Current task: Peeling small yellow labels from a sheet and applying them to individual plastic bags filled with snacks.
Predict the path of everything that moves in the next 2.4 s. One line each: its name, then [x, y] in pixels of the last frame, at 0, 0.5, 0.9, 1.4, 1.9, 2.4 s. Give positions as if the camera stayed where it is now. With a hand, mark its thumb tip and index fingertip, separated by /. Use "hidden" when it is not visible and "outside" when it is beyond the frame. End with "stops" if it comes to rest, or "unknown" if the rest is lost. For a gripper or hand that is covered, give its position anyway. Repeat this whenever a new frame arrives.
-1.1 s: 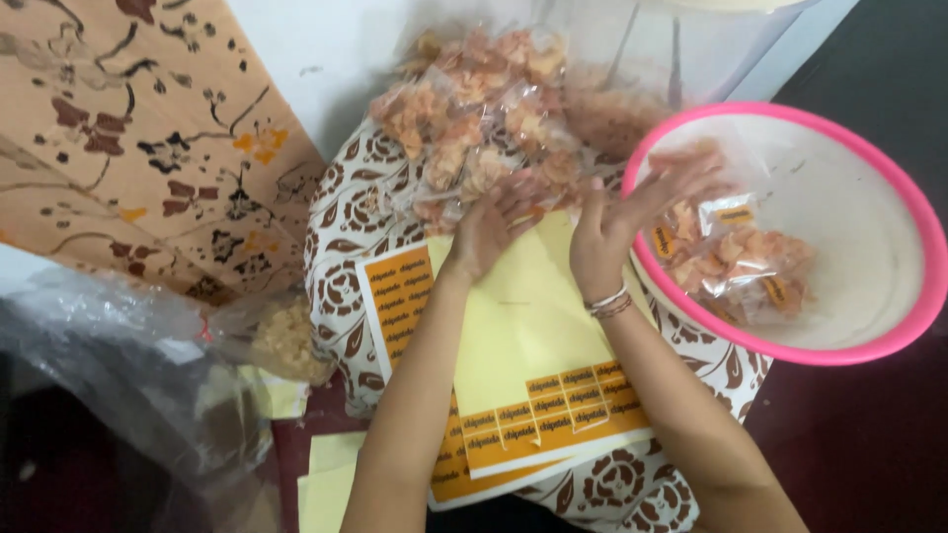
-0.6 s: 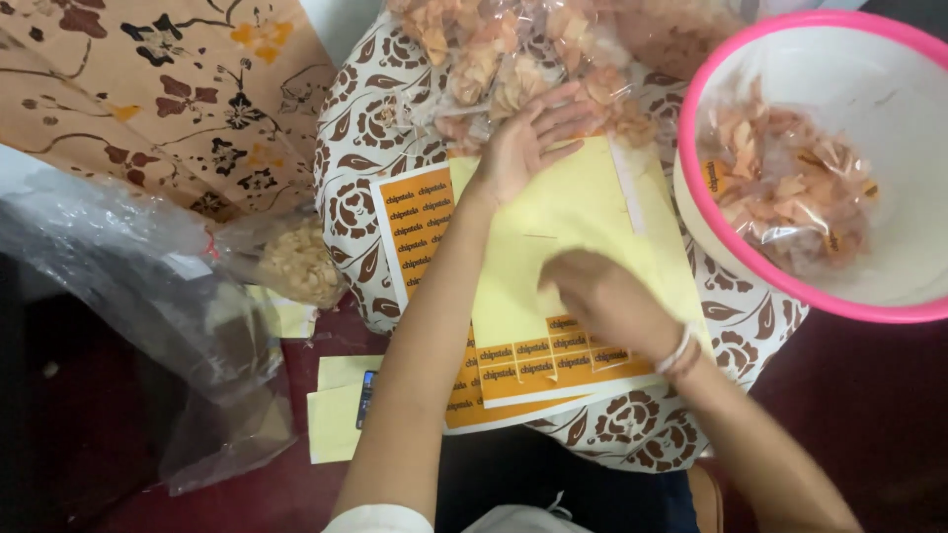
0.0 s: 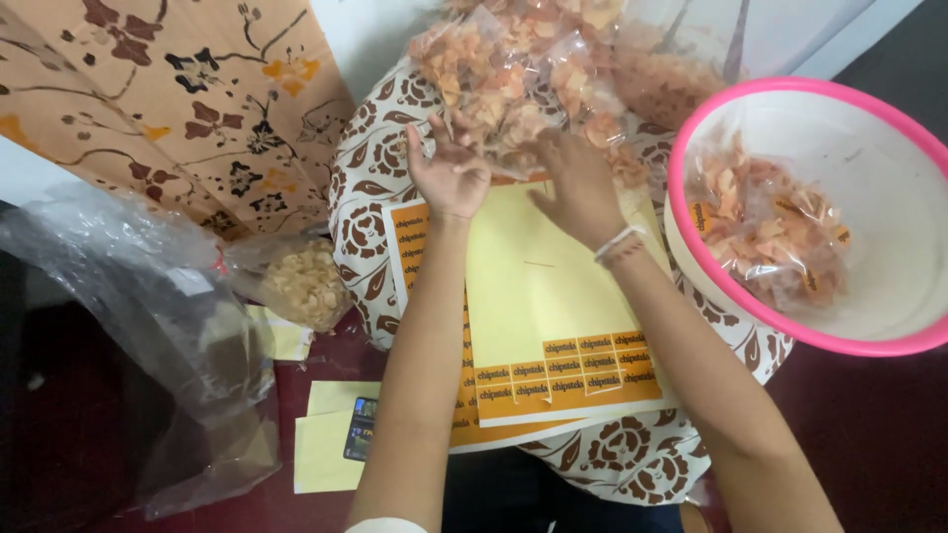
small clear bag of chips: [514, 133] [546, 138] [553, 145] [544, 162] stops
left hand: [409, 125]/[431, 115] [478, 123]/[494, 113] [560, 141]/[558, 130] [550, 143]/[556, 131] [547, 147]/[553, 124] [547, 145]/[555, 124]
right hand: [536, 192]/[527, 153] [608, 125]/[608, 117] [564, 141]/[554, 126] [571, 323]/[550, 321] [567, 338]/[553, 344] [576, 331]/[559, 338]

